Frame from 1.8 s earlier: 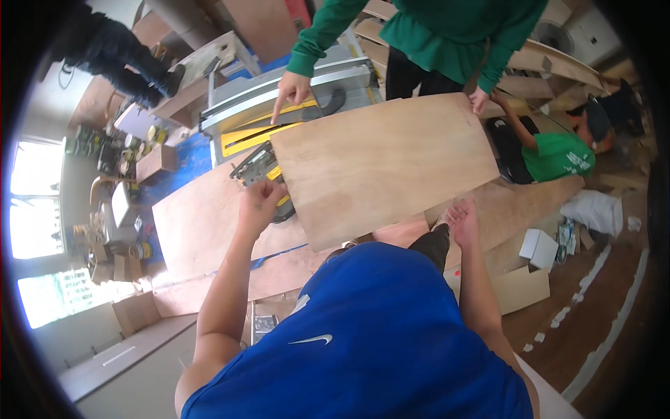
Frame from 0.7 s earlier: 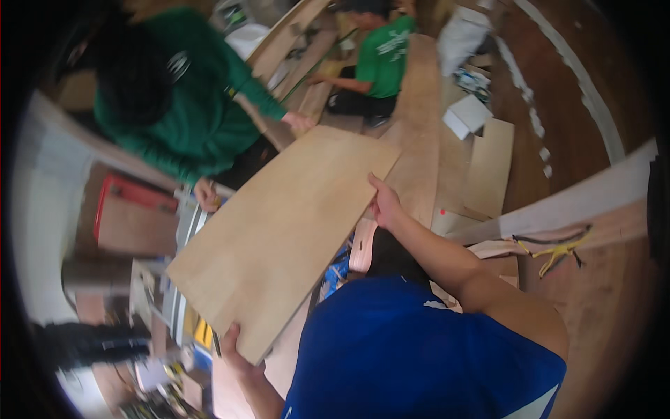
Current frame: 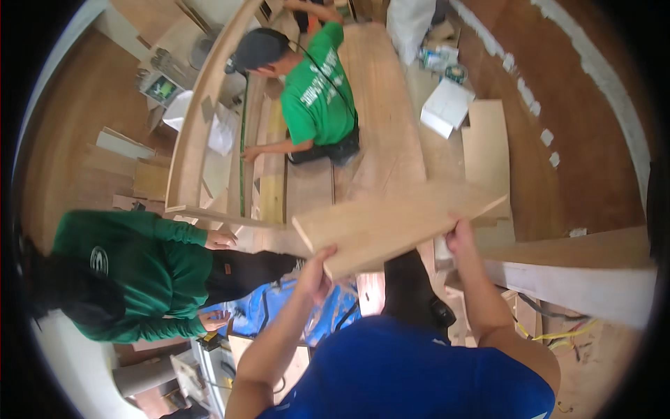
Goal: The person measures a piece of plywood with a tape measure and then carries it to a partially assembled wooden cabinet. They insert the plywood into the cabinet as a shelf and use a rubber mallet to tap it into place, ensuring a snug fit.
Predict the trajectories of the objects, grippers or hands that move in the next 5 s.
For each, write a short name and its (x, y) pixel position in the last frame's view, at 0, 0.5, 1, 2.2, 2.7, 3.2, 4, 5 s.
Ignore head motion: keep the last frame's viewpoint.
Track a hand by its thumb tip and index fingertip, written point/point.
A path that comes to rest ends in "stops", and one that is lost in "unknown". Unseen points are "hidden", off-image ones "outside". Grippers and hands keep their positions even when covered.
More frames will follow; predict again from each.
plywood shelf panel: (396, 223) (486, 103) (523, 36) outside outside outside outside outside
left hand: (332, 247)/(343, 248) (362, 191)/(353, 195) (360, 110)/(353, 111) (311, 16)/(307, 24) outside outside outside outside
right hand: (450, 212)/(449, 207) (505, 120)/(507, 121) (547, 61)/(551, 69) outside outside outside outside outside

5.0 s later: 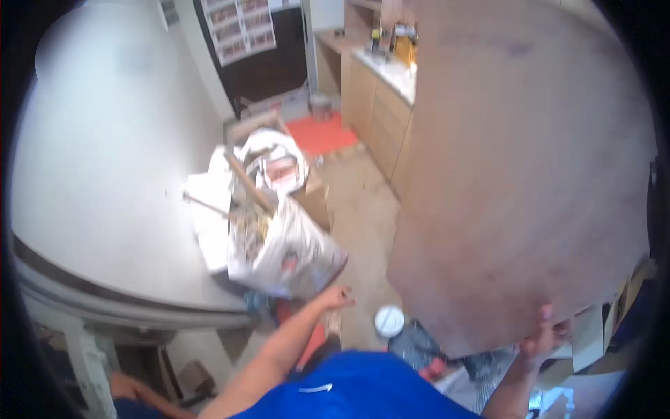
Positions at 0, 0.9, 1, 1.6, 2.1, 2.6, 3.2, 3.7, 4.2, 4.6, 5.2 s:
plywood shelf panel: (518, 173) (323, 52) (305, 48) (280, 30) (280, 23) (315, 10) outside outside outside outside outside
left hand: (356, 302)/(350, 290) (296, 101)/(302, 100) (287, 97)/(294, 95) (266, 36)/(268, 40) (264, 18)/(264, 23) (289, 2)/(291, 2) outside outside outside outside outside
right hand: (541, 318)/(552, 310) (363, 46)/(359, 46) (347, 37)/(344, 38) (330, 7)/(329, 7) (351, 53)/(352, 55) (343, 54)/(349, 57) (348, 60)/(353, 63) (346, 61)/(353, 65) (345, 53)/(352, 57) outside outside

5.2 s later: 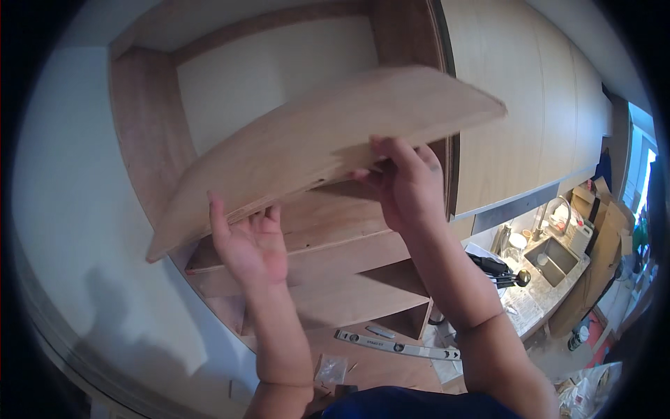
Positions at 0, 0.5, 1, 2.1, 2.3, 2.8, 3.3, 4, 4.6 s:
plywood shelf panel: (319, 141) (285, 82) (282, 89) (268, 98) (268, 93) (267, 43) (264, 23) (283, 19) (292, 20)
left hand: (210, 195)/(230, 174) (212, 117)/(235, 116) (227, 110)/(234, 112) (214, 78)/(216, 78) (211, 74)/(214, 74) (221, 34)/(224, 36) (216, 9)/(222, 11) outside (193, 2)/(189, 9)
right hand: (380, 139)/(369, 140) (337, 39)/(333, 46) (359, 60)/(355, 64) (331, 109)/(322, 111) (330, 102)/(322, 103) (349, 28)/(339, 33) outside outside outside

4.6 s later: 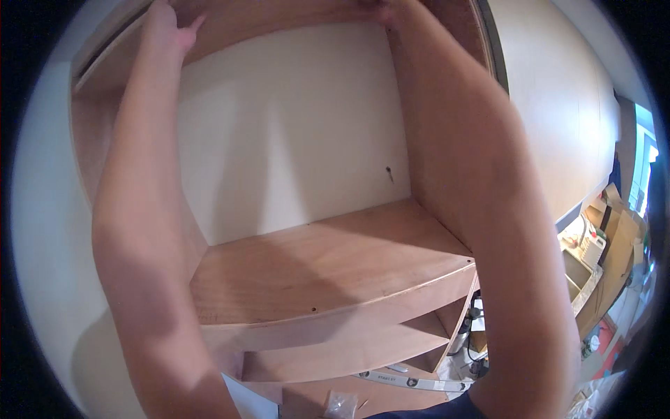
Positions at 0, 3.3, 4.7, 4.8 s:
black rubber mallet with wooden handle: hidden (404, 418) (392, 28) (382, 54)
right hand: outside outside/(432, 415) (417, 27)/(424, 20) (417, 51)/(424, 44)

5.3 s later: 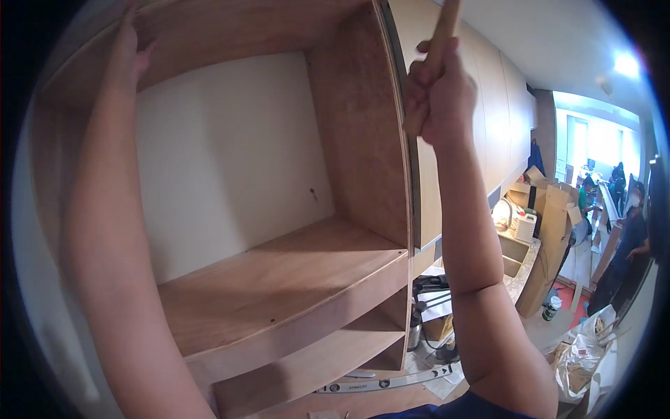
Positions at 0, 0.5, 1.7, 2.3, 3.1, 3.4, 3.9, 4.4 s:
plywood shelf panel: (225, 29) (215, 38) (201, 35) (241, 22) (178, 56) (174, 59) (170, 67) (225, 31)
black rubber mallet with wooden handle: (447, 21) (427, 38) (399, 121) (360, 164) (366, 171) (373, 176) (371, 170) (362, 173)
left hand: (137, 2)/(132, 19) (132, 8)/(135, 22) (141, 4)/(149, 24) (187, 8)/outside (185, 5)/outside (197, 4)/outside (193, 13)/outside (198, 11)/outside
right hand: (451, 45)/(416, 55) (431, 38)/(402, 51) (403, 159)/(389, 161) (367, 199)/(347, 213) (366, 214)/(355, 215) (371, 215)/(358, 208) (372, 214)/(359, 208) (366, 211)/(356, 216)

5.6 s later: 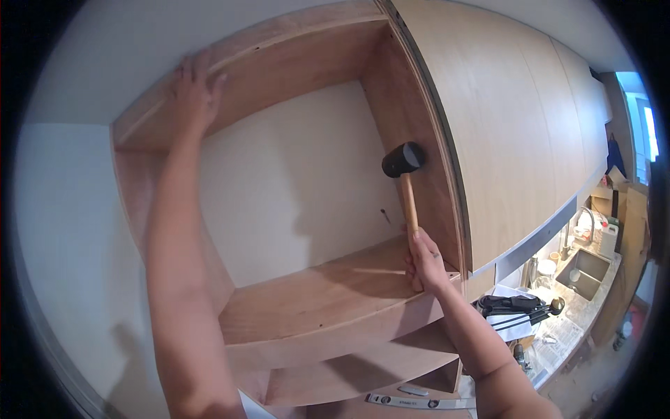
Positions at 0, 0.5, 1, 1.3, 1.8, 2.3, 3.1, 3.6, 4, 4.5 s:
plywood shelf panel: (272, 71) (262, 81) (265, 79) (265, 84) (271, 77) (262, 83) (268, 86) (258, 101) (174, 140) (200, 117)
black rubber mallet with wooden handle: (407, 199) (419, 125) (408, 41) (430, 40) (546, 84) (480, 23) (522, 77) (455, 66) (428, 202) (394, 228)
left hand: (217, 78)/(200, 57) (225, 71)/(215, 51) (220, 70)/(209, 52) (225, 74)/(205, 51) (227, 73)/(206, 50) (225, 76)/(204, 51) (226, 74)/(206, 53) (235, 73)/(217, 51) (166, 102)/(157, 79) (159, 117)/(148, 96)
right hand: (415, 232)/(402, 230) (427, 164)/(412, 174) (415, 68)/(405, 79) (433, 69)/(417, 77) unknown

